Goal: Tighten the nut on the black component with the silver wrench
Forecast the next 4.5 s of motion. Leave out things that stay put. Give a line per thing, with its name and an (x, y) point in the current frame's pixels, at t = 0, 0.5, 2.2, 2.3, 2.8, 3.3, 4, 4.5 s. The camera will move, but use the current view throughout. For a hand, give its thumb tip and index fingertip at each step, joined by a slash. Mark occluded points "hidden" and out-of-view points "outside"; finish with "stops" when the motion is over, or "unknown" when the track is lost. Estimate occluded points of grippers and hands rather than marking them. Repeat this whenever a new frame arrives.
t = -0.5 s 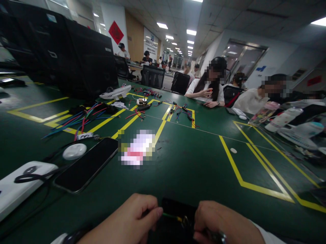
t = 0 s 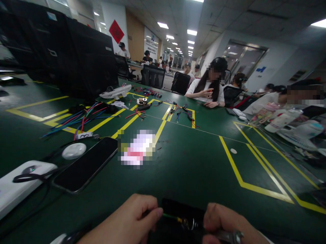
silver wrench: (209, 234) (209, 233) (217, 223) (215, 230) (209, 235) (213, 230) (212, 231) (208, 233)

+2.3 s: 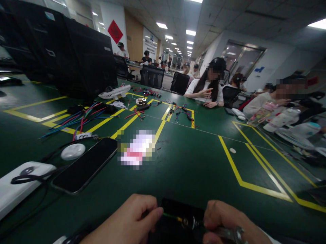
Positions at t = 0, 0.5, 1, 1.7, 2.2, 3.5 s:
silver wrench: (215, 229) (209, 234) (213, 228) (212, 230) (208, 232) (214, 233)
left hand: (164, 207)/(157, 226) (165, 209)/(158, 227) (165, 209)/(156, 228) (168, 211)/(158, 228) (170, 212)/(158, 228) (172, 215)/(158, 231)
right hand: (205, 232)/(212, 233) (197, 231)/(201, 239) (202, 232)/(207, 233) (208, 234)/(207, 235) (201, 234)/(203, 234) (206, 243)/(208, 237)

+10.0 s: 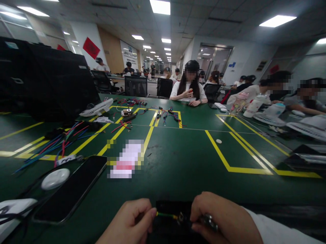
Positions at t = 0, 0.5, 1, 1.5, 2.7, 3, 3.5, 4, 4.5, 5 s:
silver wrench: (199, 220) (204, 208) (196, 220) (206, 207) (201, 220) (196, 219) (203, 210) (195, 216) (199, 217) (197, 210)
right hand: (200, 228)/(196, 227) (201, 215)/(200, 214) (195, 231)/(194, 227) (200, 211)/(201, 212) (196, 225)/(199, 222) (193, 223)/(192, 224) (201, 217)/(201, 216) (194, 223)/(191, 224) (193, 226)/(195, 223) (194, 220)/(194, 222)

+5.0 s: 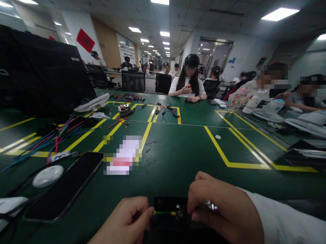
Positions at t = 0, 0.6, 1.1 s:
silver wrench: (198, 207) (194, 215) (201, 203)
right hand: (195, 217)/(195, 219) (191, 222)/(191, 222) (194, 210)/(199, 212)

